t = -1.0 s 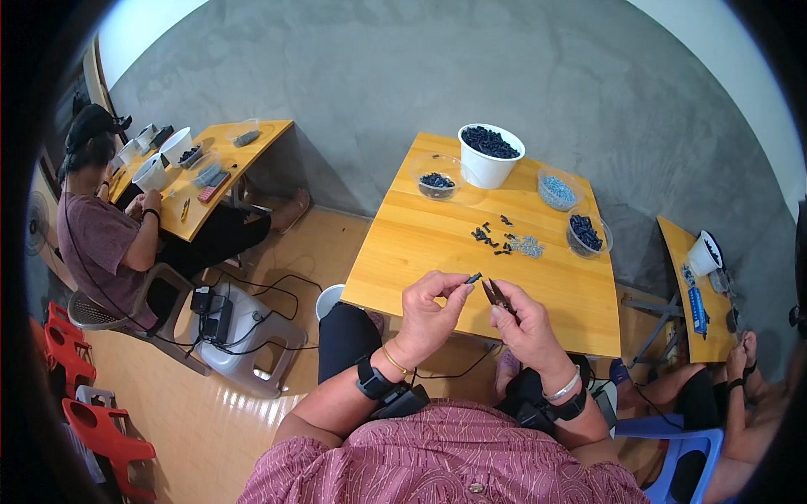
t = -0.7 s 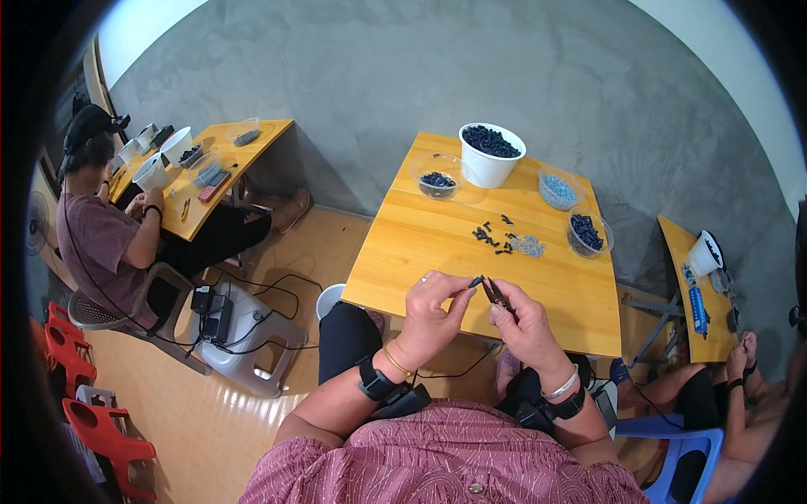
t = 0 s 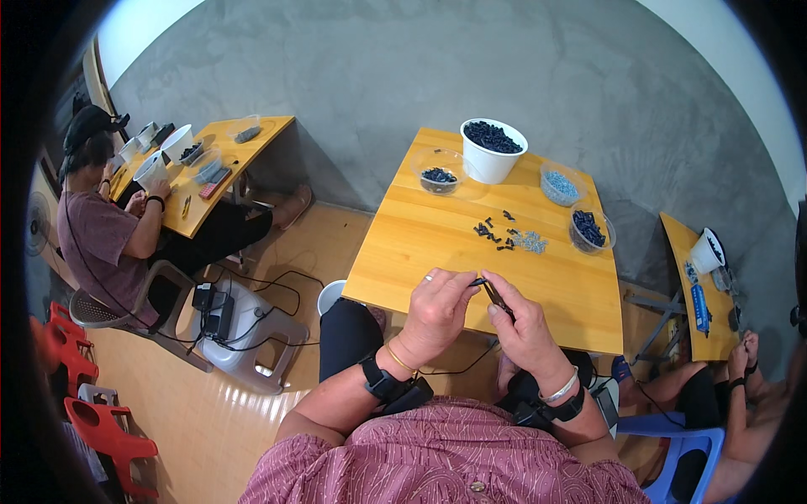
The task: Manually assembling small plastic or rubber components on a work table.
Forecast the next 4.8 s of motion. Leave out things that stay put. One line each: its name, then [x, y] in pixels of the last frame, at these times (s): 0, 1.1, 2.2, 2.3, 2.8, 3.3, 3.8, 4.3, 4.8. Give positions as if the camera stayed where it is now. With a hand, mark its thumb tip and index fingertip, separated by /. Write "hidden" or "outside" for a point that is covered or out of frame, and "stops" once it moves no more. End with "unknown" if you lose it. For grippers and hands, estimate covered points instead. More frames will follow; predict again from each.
black thread snips: [498, 299] [499, 294] [553, 285] stops
left hand: [469, 289]/[471, 279] [471, 294]/[475, 282] [468, 296]/[469, 291] [470, 297]/[471, 293] [474, 303]/[475, 298] [464, 305]/[466, 304] [473, 301]/[469, 299] stops
right hand: [495, 311]/[488, 275] [498, 313]/[488, 284] [480, 301]/[480, 298] [481, 300]/[481, 298] [489, 294]/[487, 293] [477, 279]/[471, 273] [520, 309]/[517, 305] stops

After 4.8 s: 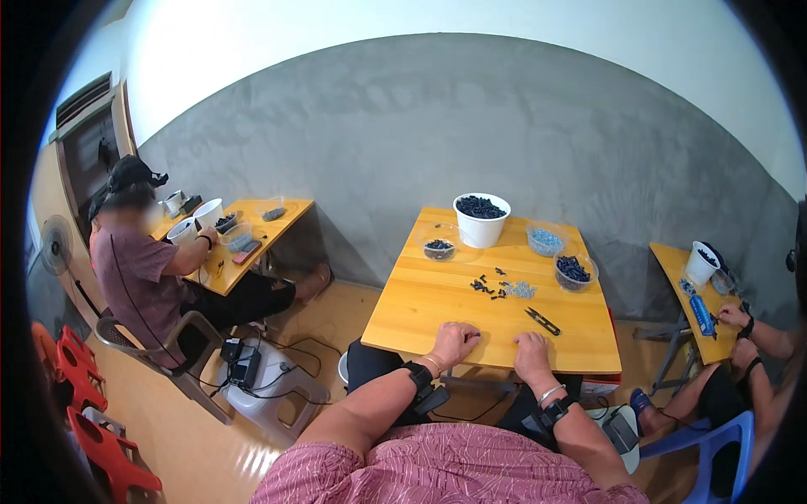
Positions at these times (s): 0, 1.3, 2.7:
left hand: [477, 341]/[474, 340] [473, 344]/[468, 346] [467, 327]/[472, 324]
right hand: [519, 348]/[516, 344] [478, 327]/[474, 328] [505, 292]/[504, 290]

